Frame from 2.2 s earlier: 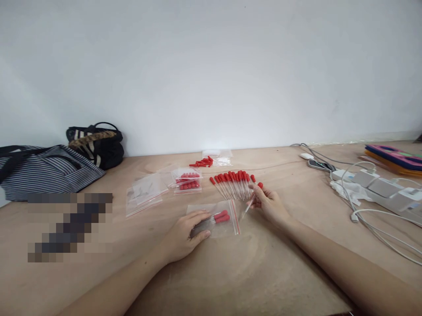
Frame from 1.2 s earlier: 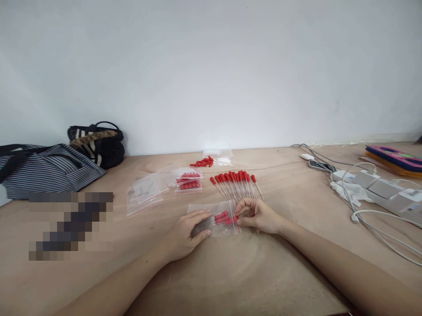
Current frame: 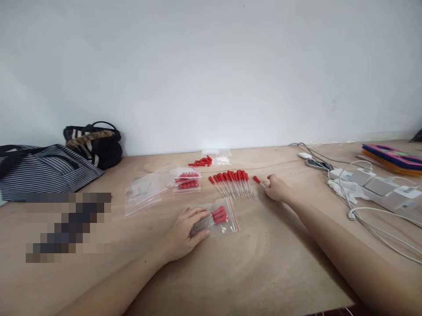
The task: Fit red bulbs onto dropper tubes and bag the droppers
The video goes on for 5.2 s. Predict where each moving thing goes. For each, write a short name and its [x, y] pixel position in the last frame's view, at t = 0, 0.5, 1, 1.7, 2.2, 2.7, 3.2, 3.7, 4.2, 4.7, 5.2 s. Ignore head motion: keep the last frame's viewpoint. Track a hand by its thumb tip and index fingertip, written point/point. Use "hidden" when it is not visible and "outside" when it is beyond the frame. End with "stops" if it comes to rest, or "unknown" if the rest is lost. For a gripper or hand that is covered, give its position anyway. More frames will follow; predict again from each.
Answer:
dropper with red bulb: [262, 184] [253, 195] [236, 209] [220, 225] hidden hidden hidden hidden hidden hidden hidden
dropper with red bulb: hidden hidden hidden [250, 185] [250, 185] [250, 185] [253, 186] [254, 199] [236, 213] [226, 228] [218, 231]
right hand: [266, 188]/[265, 179] [249, 193]/[260, 175] [240, 203]/[244, 199] [232, 228]/[235, 221] [224, 226]/[234, 217] [247, 182]/[251, 179] [240, 179]/[247, 180] [251, 197]/[259, 180] [238, 210]/[239, 204] [242, 229]/[235, 221] [231, 232]/[229, 232]

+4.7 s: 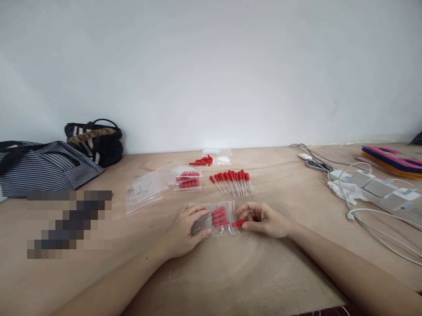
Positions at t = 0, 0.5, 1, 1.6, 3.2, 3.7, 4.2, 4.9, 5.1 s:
clear zip bag with red seal: [212, 219] [213, 219] [211, 221] [205, 215] [207, 206] stops
dropper with red bulb: [228, 226] [220, 229] hidden hidden hidden hidden hidden hidden hidden
left hand: [209, 230]/[212, 213] [210, 230]/[213, 212] [205, 232]/[211, 214] [211, 238]/[206, 228] unknown
right hand: [242, 227]/[236, 220] [232, 231]/[230, 230] [231, 224]/[235, 220] [230, 219]/[226, 219] [219, 217]/[214, 215] [227, 215]/[215, 215] [224, 221]/[217, 222] [217, 221]/[216, 218] [214, 225]/[208, 221]

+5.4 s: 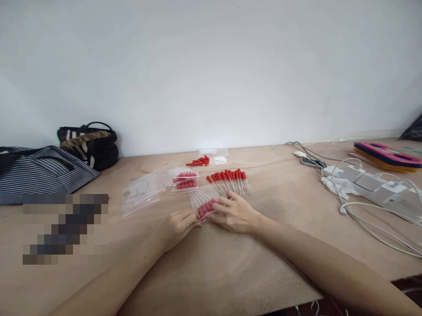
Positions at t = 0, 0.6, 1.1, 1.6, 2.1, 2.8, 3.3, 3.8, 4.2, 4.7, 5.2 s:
clear zip bag with red seal: [204, 204] [204, 204] [205, 203] [206, 204] [205, 205] [206, 205] [205, 204] [203, 204] [202, 204] [202, 206] [198, 216]
left hand: [201, 222]/[198, 226] [200, 222]/[198, 226] [197, 220]/[196, 224] [196, 219]/[198, 223] [197, 218]/[197, 224] [198, 218]/[199, 222] [198, 218]/[202, 220] [199, 220]/[203, 221] [193, 217]/[196, 219] [193, 223]/[184, 228] [188, 217]/[202, 213]
right hand: [213, 220]/[209, 218] [214, 218]/[211, 216] [225, 210]/[225, 212] [223, 213]/[226, 215] [217, 213]/[220, 215] [209, 214]/[212, 216] [210, 213]/[213, 217] [207, 216]/[211, 219] [217, 211]/[219, 216] [222, 213]/[223, 217] [222, 223]/[220, 225]

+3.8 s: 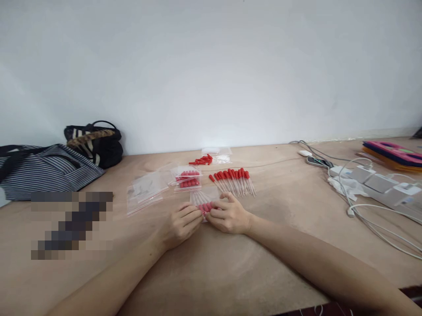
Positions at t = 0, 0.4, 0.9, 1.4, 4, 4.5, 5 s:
clear zip bag with red seal: [204, 205] [203, 204] [203, 206] [199, 217] [177, 166] stops
clear zip bag with red seal: hidden hidden hidden hidden hidden [207, 206] [208, 223]
left hand: [200, 220]/[204, 221] [194, 216]/[198, 219] [195, 222]/[186, 227] [189, 216]/[204, 213] unknown
right hand: [209, 216]/[212, 219] [218, 211]/[220, 215] [224, 213]/[225, 217] [223, 223]/[221, 225] [230, 217]/[228, 217] [234, 209]/[229, 209] [234, 207]/[230, 207]

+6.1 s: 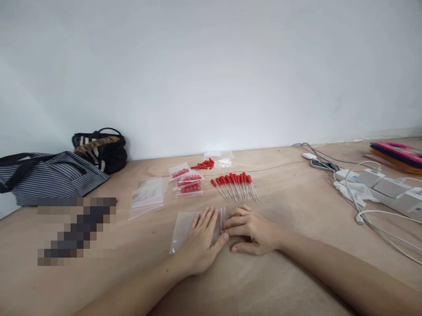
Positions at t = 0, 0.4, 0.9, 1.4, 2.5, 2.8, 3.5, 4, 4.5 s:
clear zip bag with red seal: [198, 231] [199, 230] [205, 226] [207, 224] [211, 226] [219, 227] [217, 230] stops
dropper with red bulb: [253, 187] [253, 187] [253, 187] [252, 187] [226, 230] [228, 236] [216, 240] [215, 234] [215, 234]
left hand: [227, 235]/[220, 212] [224, 241]/[219, 211] [221, 240]/[221, 209] [223, 240]/[222, 208] [228, 244]/[227, 209] [227, 254]/[229, 214] [207, 253]/[215, 221] stops
right hand: [233, 253]/[223, 241] [235, 261]/[214, 229] [237, 232]/[228, 219] [248, 182]/[253, 178] [234, 234]/[230, 230] [239, 235]/[229, 230] [228, 238]/[227, 234] [251, 189]/[254, 189] [250, 181]/[249, 178]

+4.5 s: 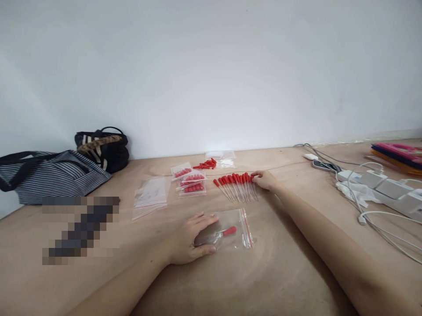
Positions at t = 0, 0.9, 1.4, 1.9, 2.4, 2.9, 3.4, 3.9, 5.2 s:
dropper with red bulb: [253, 184] [259, 214] [263, 210] [242, 224] [230, 231] [221, 232] stops
dropper with red bulb: hidden hidden hidden hidden [251, 186] [251, 186] [251, 186] [260, 193] [246, 227]
right hand: [252, 181]/[251, 178] [266, 202]/[266, 199] [272, 196]/[271, 194] [251, 223]/[255, 218] [245, 231]/[239, 230] [234, 232]/[239, 228] [256, 179]/[252, 173] [266, 187]/[259, 182] [257, 224]/[255, 222]

